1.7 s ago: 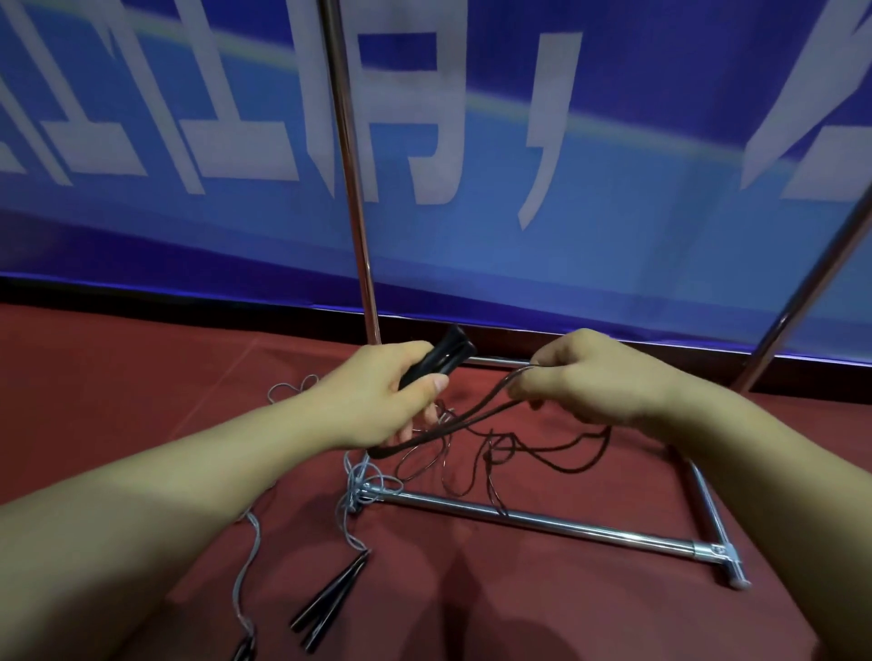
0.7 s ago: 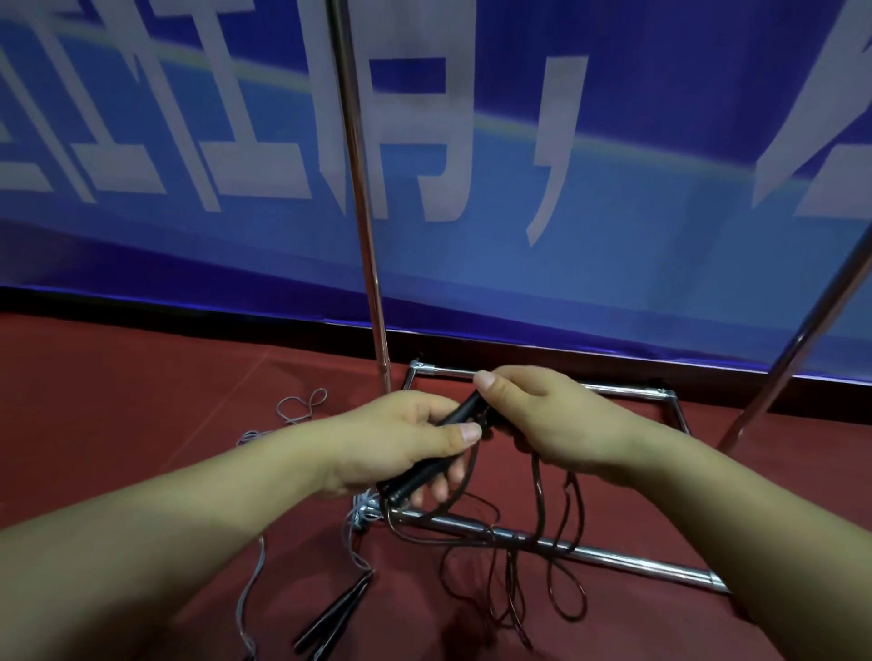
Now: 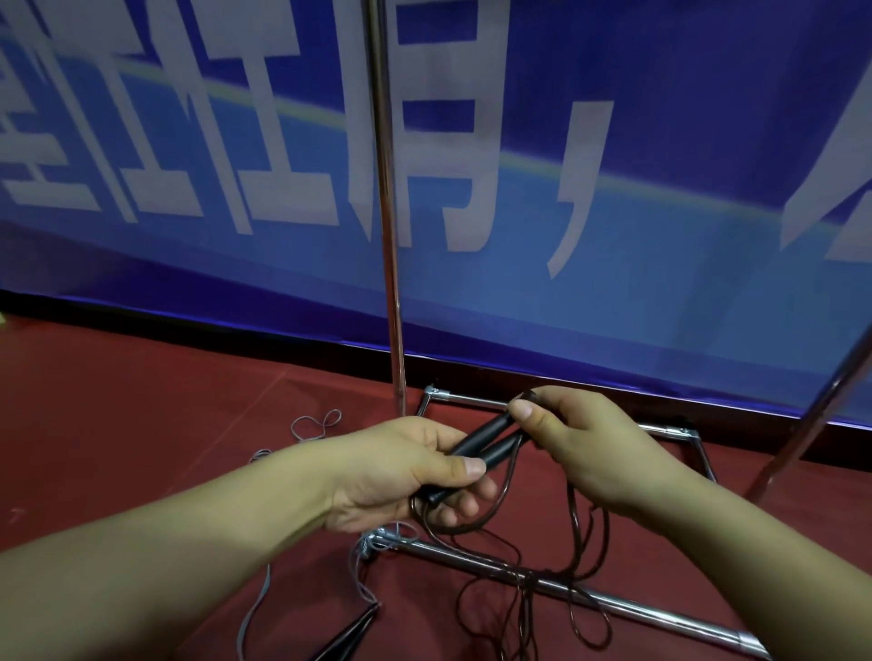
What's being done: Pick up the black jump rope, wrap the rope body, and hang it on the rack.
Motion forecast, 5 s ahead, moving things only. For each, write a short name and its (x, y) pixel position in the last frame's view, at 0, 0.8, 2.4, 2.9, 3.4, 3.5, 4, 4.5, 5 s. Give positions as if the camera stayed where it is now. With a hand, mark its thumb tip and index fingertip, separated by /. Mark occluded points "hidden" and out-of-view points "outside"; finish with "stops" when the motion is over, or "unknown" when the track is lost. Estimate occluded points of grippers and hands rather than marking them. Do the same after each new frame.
black jump rope: (480, 447) (458, 435) (475, 451) (474, 458) (488, 443) (477, 426) (458, 416) (465, 454) (478, 438)
left hand: (484, 472)/(496, 477) (441, 445)/(433, 470) (466, 442)/(466, 499) (449, 467)/(437, 498) (475, 448)/(466, 490) (465, 430)/(459, 471) (449, 413)/(428, 435) (445, 456)/(418, 469) (467, 445)/(459, 463)
right hand: (511, 398)/(517, 432) (546, 476)/(579, 488) (564, 422)/(557, 432) (580, 401)/(568, 409) (549, 431)/(544, 439) (537, 436)/(535, 455) (498, 448)/(500, 479) (516, 419)/(509, 463) (533, 409)/(524, 450)

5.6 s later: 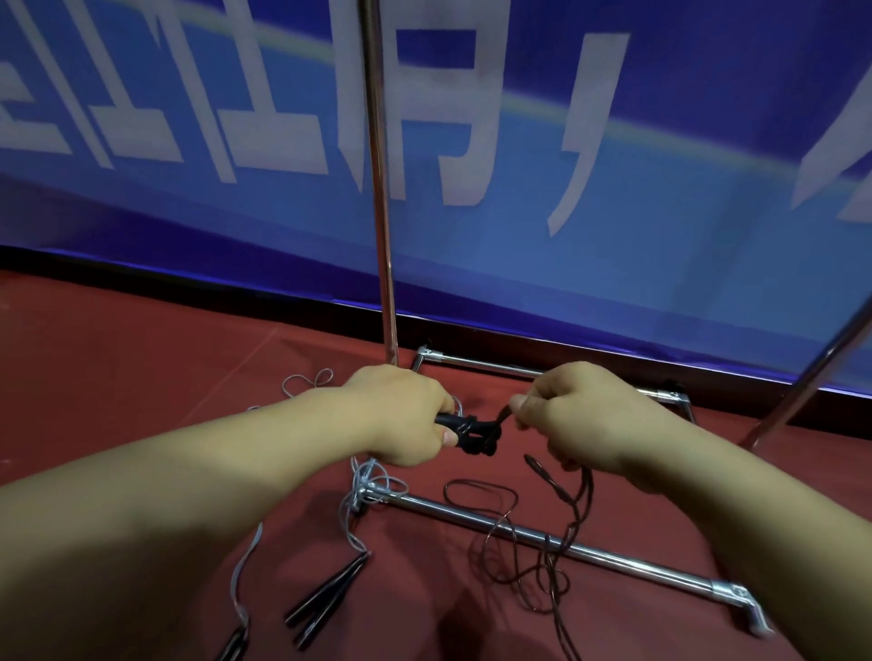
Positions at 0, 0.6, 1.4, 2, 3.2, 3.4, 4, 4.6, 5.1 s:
black jump rope: (469, 432) (527, 448) (468, 341) (431, 359) (513, 472) (537, 487) (494, 324) (437, 332) (400, 361)
left hand: (457, 429)/(443, 431) (512, 454)/(487, 472) (454, 345)/(446, 382) (421, 359)/(418, 360) (505, 466)/(494, 465) (522, 480)/(510, 493) (485, 322)/(462, 383) (428, 325)/(416, 343) (393, 356)/(382, 359)
right hand: (507, 394)/(522, 432) (537, 396)/(521, 407) (480, 384)/(480, 408) (471, 430)/(451, 437) (525, 362)/(530, 372) (516, 394)/(550, 397) (494, 361)/(512, 410) (459, 399)/(455, 422) (474, 414)/(469, 436)

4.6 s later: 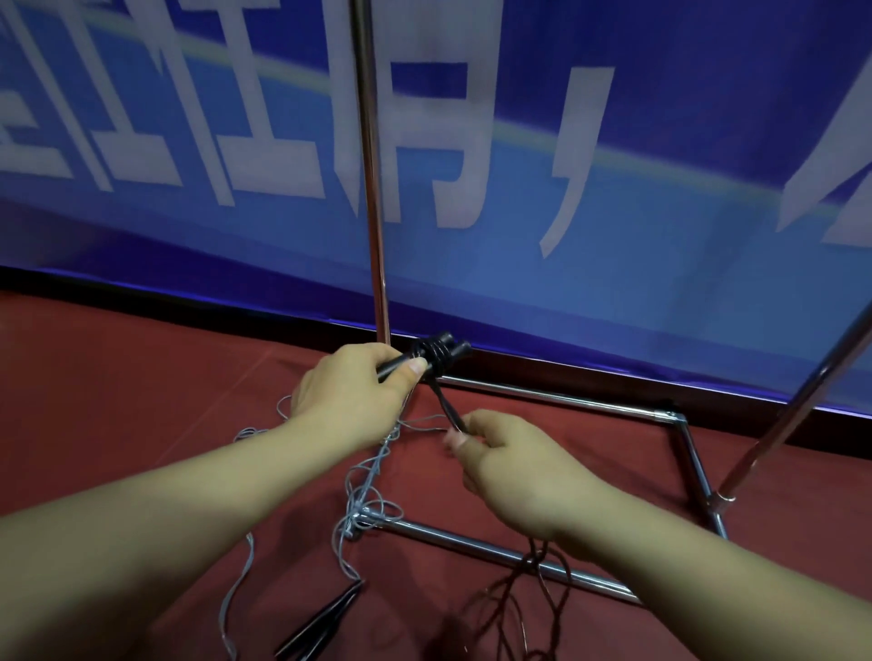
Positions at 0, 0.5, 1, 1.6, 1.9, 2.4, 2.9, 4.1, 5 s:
black jump rope: (428, 357) (391, 386) (414, 431) (462, 480) (516, 530) (549, 520) (502, 379) (449, 380) (449, 430)
left hand: (419, 350)/(407, 368) (385, 380)/(374, 383) (406, 426)/(369, 448) (449, 479)/(433, 478) (501, 526)/(489, 523) (529, 522)/(512, 540) (487, 413)/(484, 427) (430, 397)/(434, 375) (433, 438)/(413, 439)
right hand: (449, 425)/(445, 449) (464, 441)/(458, 464) (467, 439)/(487, 444) (517, 391)/(522, 434) (542, 396)/(552, 423) (519, 406)/(530, 428) (498, 408)/(501, 462) (467, 450)/(478, 477) (487, 438)/(499, 470)

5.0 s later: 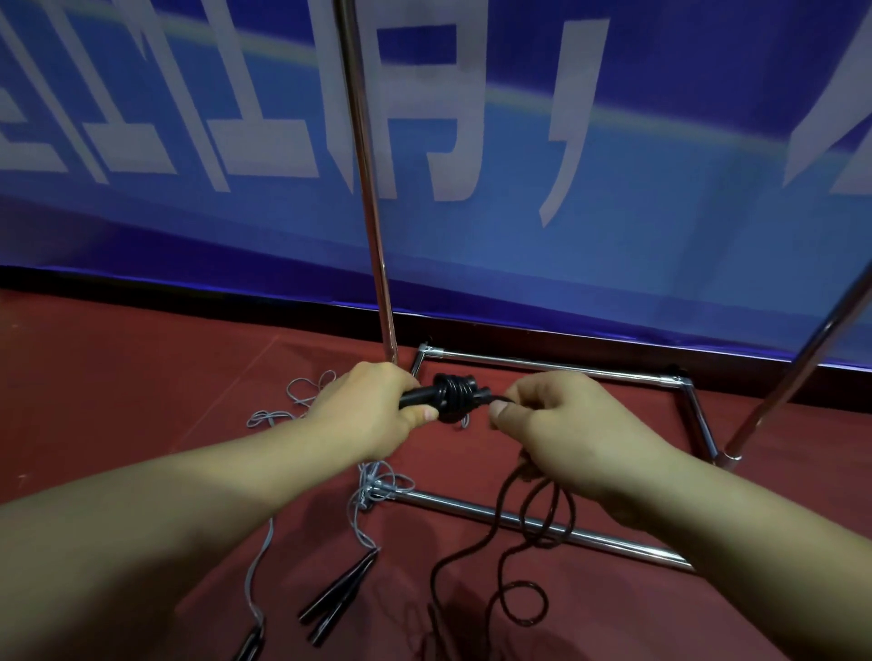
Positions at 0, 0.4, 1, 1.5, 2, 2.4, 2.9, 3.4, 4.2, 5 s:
black jump rope: (451, 397) (491, 451) (557, 486) (531, 397) (439, 346) (405, 374) (422, 417) (463, 455) (534, 471) (444, 319)
left hand: (436, 406)/(417, 408) (471, 461)/(455, 457) (522, 492)/(508, 507) (501, 421)/(504, 422) (429, 366)/(423, 371) (392, 388)/(388, 375) (408, 427)/(406, 422) (445, 466)/(434, 457) (489, 478)/(483, 487) (433, 340)/(435, 361)
right hand: (487, 400)/(500, 431) (507, 375)/(508, 392) (518, 399)/(564, 385) (532, 423)/(542, 429) (470, 415)/(484, 437) (444, 430)/(461, 461) (486, 426)/(497, 448) (504, 384)/(497, 400) (501, 391)/(505, 400) (470, 421)/(481, 434)

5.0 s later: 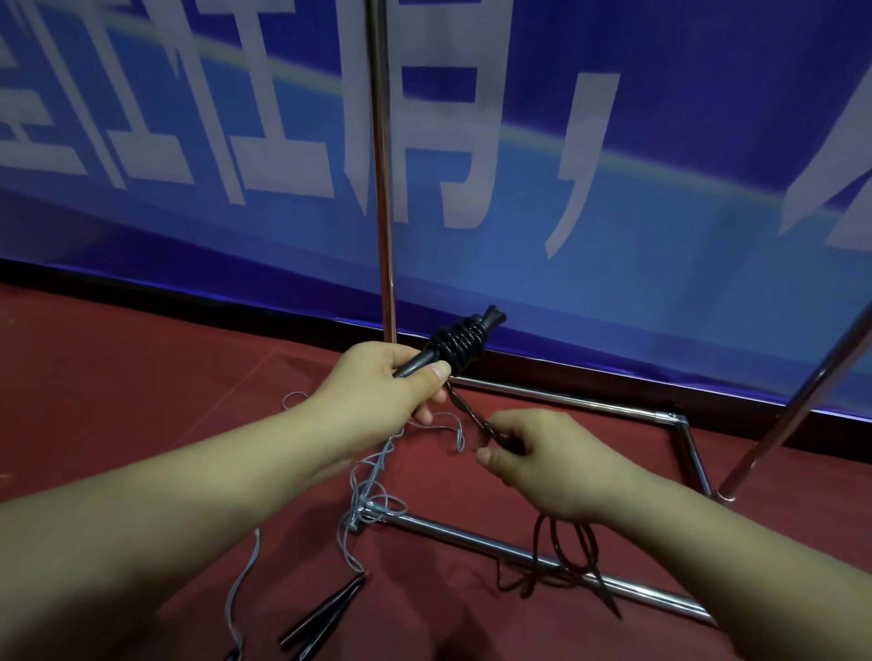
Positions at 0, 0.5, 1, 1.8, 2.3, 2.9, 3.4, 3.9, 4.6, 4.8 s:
black jump rope: (455, 345) (447, 373) (443, 384) (453, 394) (453, 371) (381, 339) (352, 341) (469, 354) (468, 371) (473, 379)
left hand: (443, 364)/(444, 385) (432, 385)/(425, 401) (431, 400)/(418, 403) (437, 408)/(421, 404) (438, 388)/(423, 385) (372, 352)/(359, 355) (343, 356)/(328, 360) (455, 379)/(451, 383) (454, 385)/(440, 388) (459, 395)/(440, 392)
right hand: (475, 446)/(486, 460) (458, 457)/(449, 453) (492, 447)/(469, 433) (489, 464)/(496, 459) (491, 453)/(500, 473) (493, 459)/(508, 468) (533, 412)/(542, 453) (475, 412)/(457, 407) (449, 437)/(451, 463) (450, 452)/(463, 469)

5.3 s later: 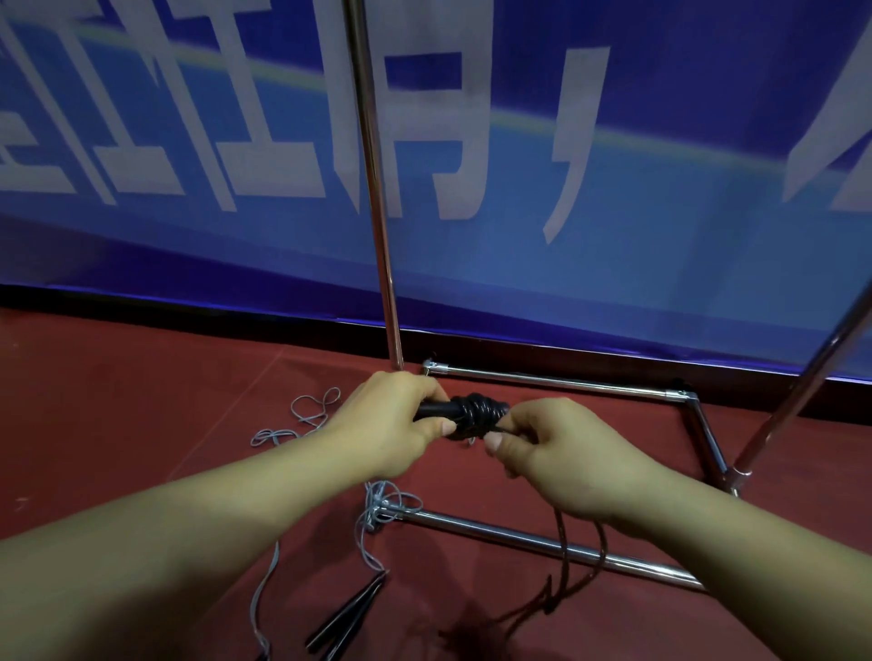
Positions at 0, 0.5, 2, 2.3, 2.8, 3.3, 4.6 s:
black jump rope: (471, 416) (526, 480) (465, 362) (464, 371) (475, 392) (502, 454) (552, 519)
left hand: (454, 420)/(451, 414) (488, 472)/(499, 468) (441, 375)/(438, 386) (435, 377)/(429, 390) (451, 398)/(437, 397) (477, 452)/(474, 451) (516, 515)/(509, 516)
right hand: (484, 431)/(499, 455) (509, 429)/(531, 436) (472, 435)/(495, 459) (471, 434)/(474, 454) (478, 439)/(496, 471) (518, 429)/(511, 445) (514, 452)/(518, 417)

